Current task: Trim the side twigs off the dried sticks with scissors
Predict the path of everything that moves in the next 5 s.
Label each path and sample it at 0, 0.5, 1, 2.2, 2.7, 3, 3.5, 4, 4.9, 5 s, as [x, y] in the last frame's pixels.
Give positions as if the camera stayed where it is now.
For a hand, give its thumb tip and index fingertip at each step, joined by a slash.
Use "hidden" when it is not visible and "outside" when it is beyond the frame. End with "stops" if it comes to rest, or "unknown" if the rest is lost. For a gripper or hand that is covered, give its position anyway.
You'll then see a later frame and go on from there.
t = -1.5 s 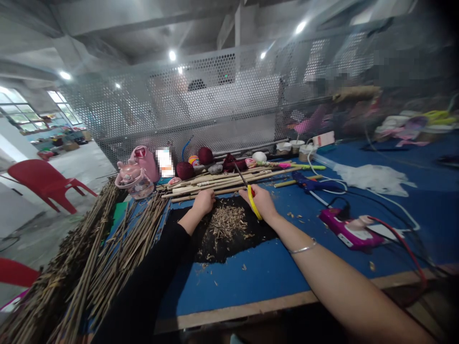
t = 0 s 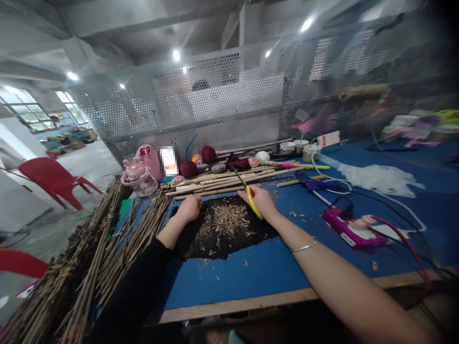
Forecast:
yellow and red handled scissors: [248, 192] [246, 194] [229, 209] [227, 213] stops
thin dried twig: hidden [200, 201] [207, 205] [214, 213] [212, 214] [212, 212] stops
left hand: [201, 204]/[201, 205] [201, 205]/[204, 209] [211, 207]/[214, 205] [215, 213]/[217, 215] [215, 213]/[217, 215] [214, 212]/[216, 211] stops
right hand: [241, 193]/[248, 198] [238, 196]/[246, 200] [223, 220]/[226, 209] [220, 223]/[228, 215] stops

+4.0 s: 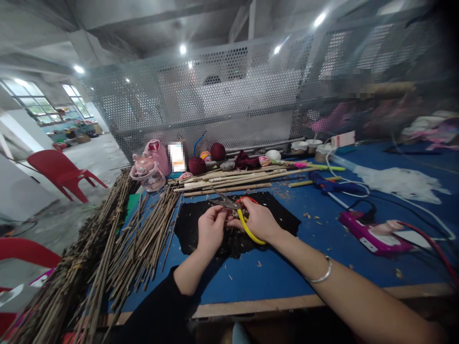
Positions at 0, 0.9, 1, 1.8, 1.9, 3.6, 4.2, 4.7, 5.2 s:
yellow and red handled scissors: [239, 211] [238, 211] [238, 211] [238, 212] [238, 212] hidden hidden [246, 194] [238, 209]
thin dried twig: [225, 209] [224, 208] [224, 208] [224, 208] [224, 208] hidden [222, 204] [215, 200] [222, 206]

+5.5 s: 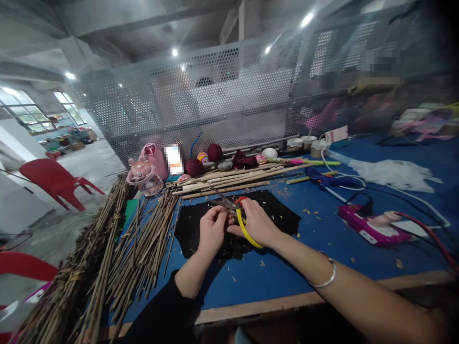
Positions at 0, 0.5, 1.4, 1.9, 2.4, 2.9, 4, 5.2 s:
right hand: [231, 228]/[237, 208] [230, 227]/[240, 212] [229, 227]/[237, 211] [228, 230]/[237, 214] [230, 230]/[236, 215] [232, 228]/[238, 214] [230, 229]/[236, 214] [231, 231]/[239, 221]

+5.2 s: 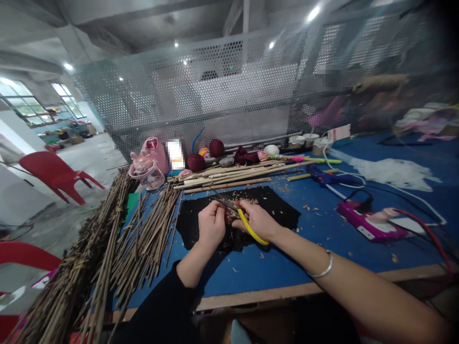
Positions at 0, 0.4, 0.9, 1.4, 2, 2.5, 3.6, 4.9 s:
yellow and red handled scissors: [239, 209] [238, 209] [239, 209] [285, 214] [277, 199] [267, 208] [265, 179] [270, 179]
short slender dried stick: hidden hidden hidden hidden hidden hidden [234, 221] [206, 218]
left hand: [223, 205]/[228, 211] [223, 204]/[227, 213] [222, 205]/[226, 213] [222, 208]/[220, 201] [196, 207]/[197, 201] [173, 210]/[172, 206] [237, 210]/[242, 209] [206, 192]/[206, 190]
right hand: [232, 224]/[240, 215] [232, 221]/[240, 211] [232, 220]/[242, 215] [285, 225]/[294, 222] [270, 208]/[272, 202] [255, 217]/[259, 211] [248, 184]/[257, 183] [248, 183]/[257, 185]

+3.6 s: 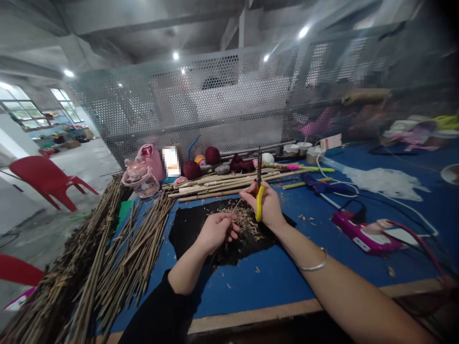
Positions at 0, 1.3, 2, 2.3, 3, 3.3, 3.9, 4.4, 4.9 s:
yellow and red handled scissors: [260, 189] [265, 188] [241, 198] [243, 195] [233, 206] stops
thin branching dried stick: [234, 210] [236, 202] [231, 226] [237, 233] [226, 217] [226, 216] [223, 213] stops
short slender dried stick: [227, 236] [199, 231] [202, 212] [202, 212] [202, 212] [202, 212] hidden hidden hidden
left hand: [232, 220]/[237, 219] [201, 200]/[201, 199] [237, 220]/[232, 208] [242, 222]/[239, 223] [228, 214]/[228, 214] [227, 214]/[228, 213] [224, 213]/[226, 212] stops
right hand: [243, 194]/[252, 193] [243, 192]/[252, 195] [229, 211]/[237, 207] [230, 208]/[240, 204] [225, 222]/[230, 208] [226, 223]/[231, 210] [226, 224]/[230, 207] [224, 222]/[231, 211] [225, 222]/[231, 212]

